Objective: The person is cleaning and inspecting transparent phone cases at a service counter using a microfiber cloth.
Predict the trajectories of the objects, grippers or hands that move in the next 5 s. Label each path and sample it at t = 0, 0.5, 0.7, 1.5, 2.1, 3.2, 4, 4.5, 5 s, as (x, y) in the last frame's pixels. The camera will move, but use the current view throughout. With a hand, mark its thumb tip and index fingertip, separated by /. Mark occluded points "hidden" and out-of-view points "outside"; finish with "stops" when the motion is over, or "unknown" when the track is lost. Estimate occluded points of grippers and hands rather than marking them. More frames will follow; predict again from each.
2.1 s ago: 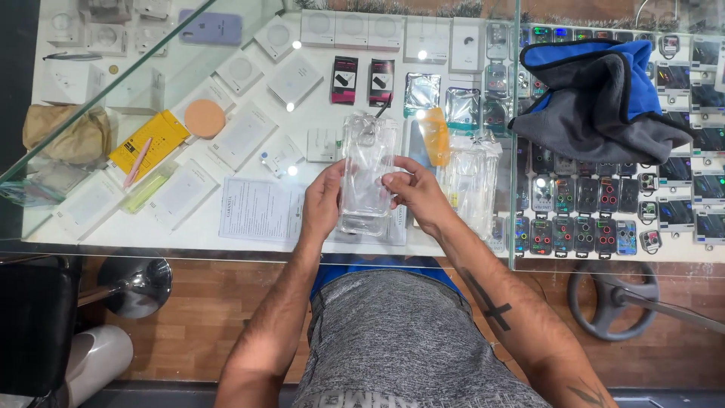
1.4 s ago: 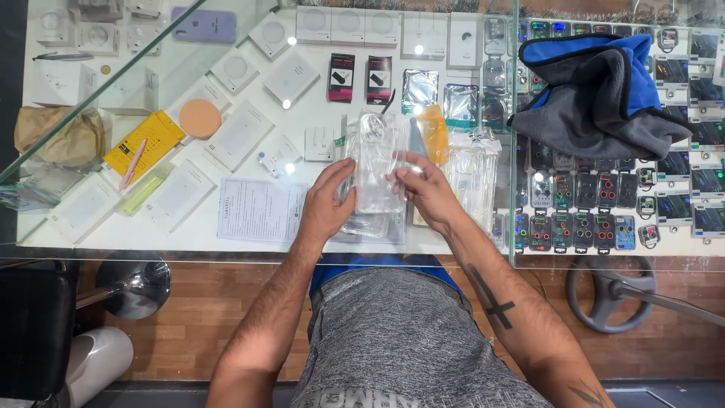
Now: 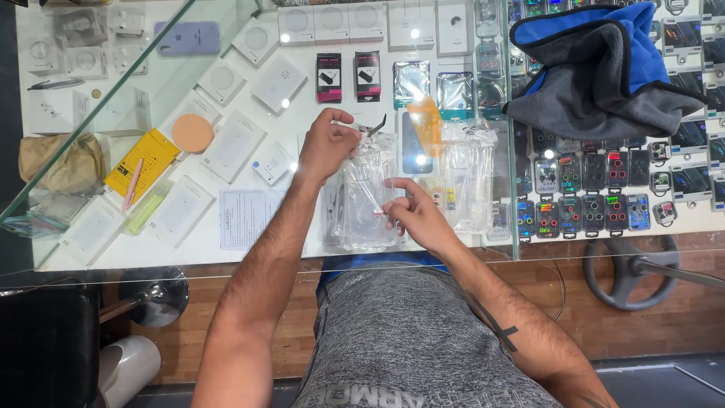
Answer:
bundle of clear phone cases in plastic sleeves: (367, 195) (368, 197) (368, 196) (366, 207) (379, 212) (378, 217) (372, 224) (370, 219) (361, 224)
black cable tie with metal clip: (372, 127) (371, 128) (374, 125) (367, 143) (365, 149) (373, 156) (377, 162) (382, 162) (393, 175)
left hand: (355, 136)/(350, 125) (354, 140)/(361, 121) (357, 134)/(367, 121) (348, 141)/(353, 135) (354, 170)/(359, 147) (350, 162)/(363, 155) (358, 168)/(361, 158) (340, 173)/(340, 159) (354, 209)/(340, 190)
right hand: (389, 208)/(388, 186) (389, 208)/(386, 188) (390, 206)/(388, 188) (388, 214)/(385, 190) (406, 194)/(392, 173) (398, 211)/(389, 193) (391, 227)/(395, 209) (391, 228)/(397, 216) (380, 247)/(377, 239)

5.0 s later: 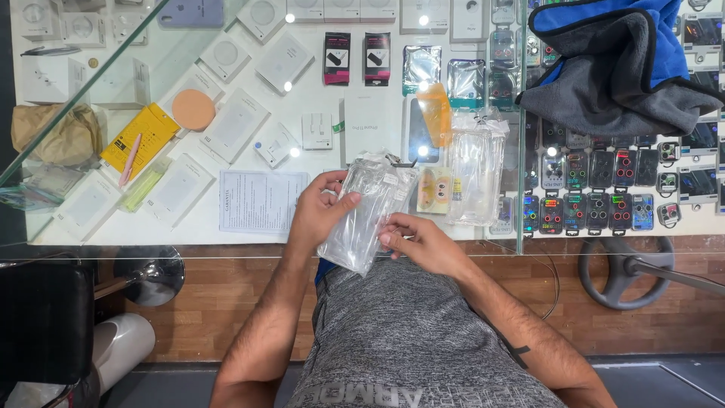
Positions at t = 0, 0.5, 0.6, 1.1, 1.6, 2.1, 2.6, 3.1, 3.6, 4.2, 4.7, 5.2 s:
bundle of clear phone cases in plastic sleeves: (365, 213) (350, 224) (349, 225) (359, 222) (394, 202) (405, 201) (398, 197) (393, 202) (388, 204) (385, 209) (386, 225) (380, 225)
black cable tie with metal clip: (400, 164) (392, 179) (390, 178) (401, 204) (401, 199) (400, 192) (405, 189) (399, 194) (388, 215) (403, 210) (421, 217) (396, 226)
packaged clear phone case with yellow label: hidden hidden hidden hidden hidden hidden hidden hidden hidden hidden (379, 148) (403, 125)
left hand: (358, 197)/(344, 177) (330, 195)/(338, 175) (329, 195)/(339, 175) (336, 202)/(349, 172) (386, 192)/(390, 182) (401, 169)/(411, 174) (392, 170)/(393, 165) (394, 194)/(385, 140) (386, 198)/(385, 174) (401, 198)/(399, 185) (416, 193)/(420, 174) (402, 182)/(418, 173)
right hand: (383, 237)/(380, 229) (396, 185)/(390, 158) (394, 185)/(383, 160) (406, 208)/(377, 176) (427, 186)/(417, 153) (426, 184)/(419, 169) (430, 180)/(426, 147) (426, 186)/(424, 151) (412, 213)/(415, 193) (427, 193)/(436, 182) (421, 188)/(440, 183) (398, 194)/(416, 167)

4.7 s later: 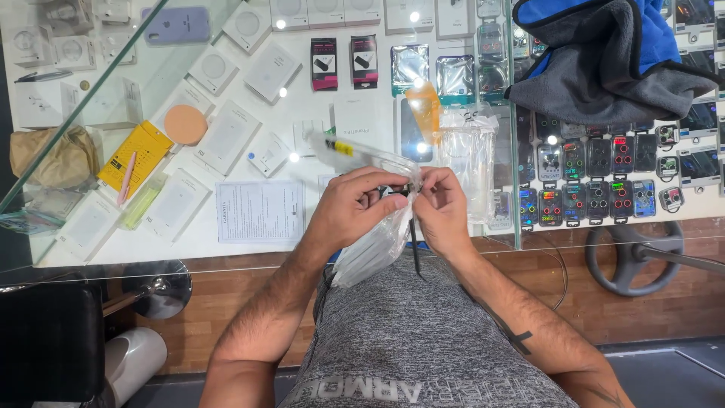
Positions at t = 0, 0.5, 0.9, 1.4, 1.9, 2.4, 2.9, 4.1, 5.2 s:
bundle of clear phone cases in plastic sleeves: (376, 232) (369, 233) (358, 242) (366, 222) (367, 213) (363, 221) (388, 200) (354, 194) (374, 197)
black cable tie with metal clip: (411, 221) (387, 232) (367, 241) (370, 216) (347, 180) (315, 146) (281, 166) (285, 173) (285, 173)
packaged clear phone case with yellow label: (365, 155) (386, 132) (455, 150) (422, 179) (393, 205) (367, 229) (391, 204) (414, 208) (473, 162)
left hand: (402, 199)/(405, 180) (387, 189)/(402, 179) (366, 201)/(378, 198) (346, 180)/(347, 178) (324, 172)/(324, 169) (286, 128)/(288, 125) (260, 155)/(258, 151) (356, 203)/(354, 186) (381, 201)/(373, 179)
right hand: (411, 192)/(429, 186) (387, 200)/(404, 172) (518, 143)/(446, 113) (408, 223)/(403, 171) (383, 248)/(375, 170) (372, 247)/(372, 197) (391, 191)/(404, 173) (434, 178)/(433, 173) (401, 219)/(412, 198)

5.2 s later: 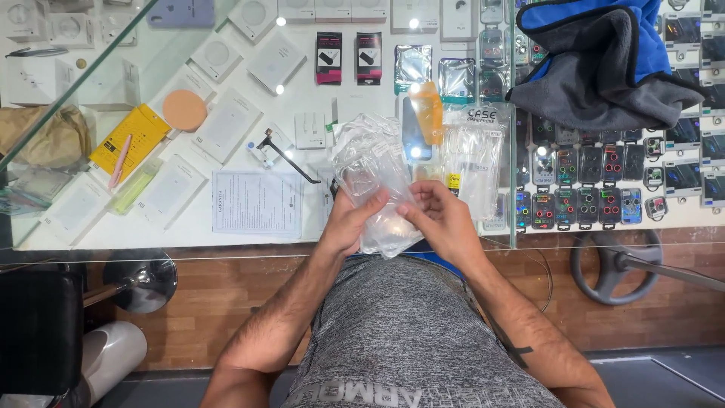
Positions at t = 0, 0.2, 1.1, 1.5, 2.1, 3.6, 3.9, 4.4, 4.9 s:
bundle of clear phone cases in plastic sleeves: (376, 187) (385, 183) (385, 185) (392, 177) (403, 170) (484, 153) (504, 147) (532, 137) (531, 138)
stack of clear phone cases in plastic sleeves: (472, 168) (472, 168) (472, 168) (472, 168) (472, 168) (472, 162) (492, 155) (518, 147) (518, 144)
left hand: (383, 190)/(375, 170) (374, 189)/(370, 164) (364, 180)/(376, 159) (378, 172)/(381, 153) (370, 172)/(378, 158) (500, 175)/(458, 135) (515, 167)/(473, 129) (525, 161)/(486, 118) (523, 159)/(486, 116)
right hand: (402, 209)/(413, 189) (421, 196)/(431, 170) (438, 197)/(447, 175) (413, 206)/(428, 180) (441, 192)/(444, 177) (503, 162)/(508, 140) (525, 152)/(528, 129) (599, 108)/(630, 85) (643, 59)/(634, 57)

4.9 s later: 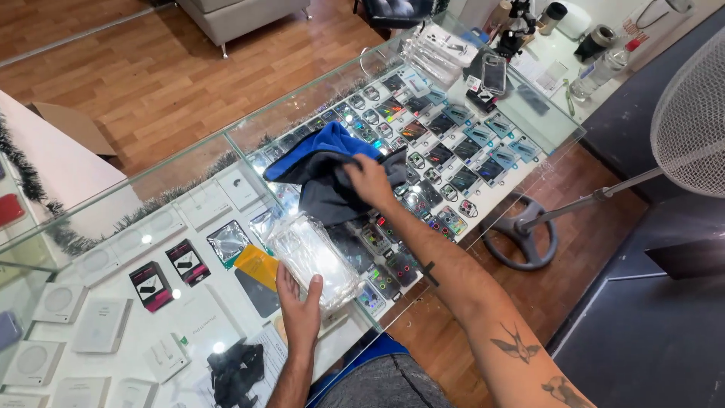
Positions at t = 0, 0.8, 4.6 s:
bundle of clear phone cases in plastic sleeves: (314, 261) (312, 260) (164, 326)
stack of clear phone cases in plastic sleeves: (316, 265) (314, 264) (165, 332)
blue and grey microfiber cloth: (334, 172) (448, 117) (319, 290)
left hand: (317, 280)/(279, 264) (361, 318)/(379, 288) (229, 384)/(230, 382)
right hand: (348, 165)/(347, 163) (513, 83)/(503, 67) (344, 321)/(340, 277)

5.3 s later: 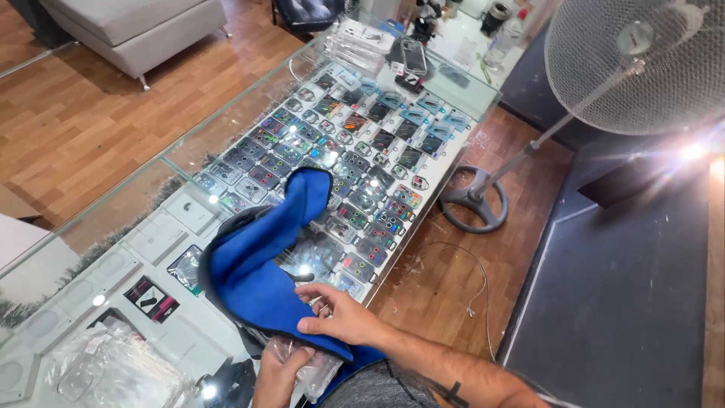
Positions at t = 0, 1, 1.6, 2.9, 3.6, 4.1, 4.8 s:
blue and grey microfiber cloth: (266, 266) (291, 266) (242, 293) (217, 317) (231, 307) (256, 285) (213, 334)
single clear phone case in plastic sleeve: (308, 365) (238, 379) (210, 373) (241, 406) (198, 407) (240, 363) outside
left hand: (309, 347)/(306, 333) (224, 382)/(203, 345) (152, 400)/(173, 340) (203, 399)/(236, 351) (161, 403)/(221, 365) (187, 387)/(211, 339) outside/(160, 364)
right hand: (302, 325)/(296, 292) (344, 255)/(310, 272) (282, 347)/(272, 292) (213, 379)/(185, 353) outside (293, 297)/(277, 296) outside

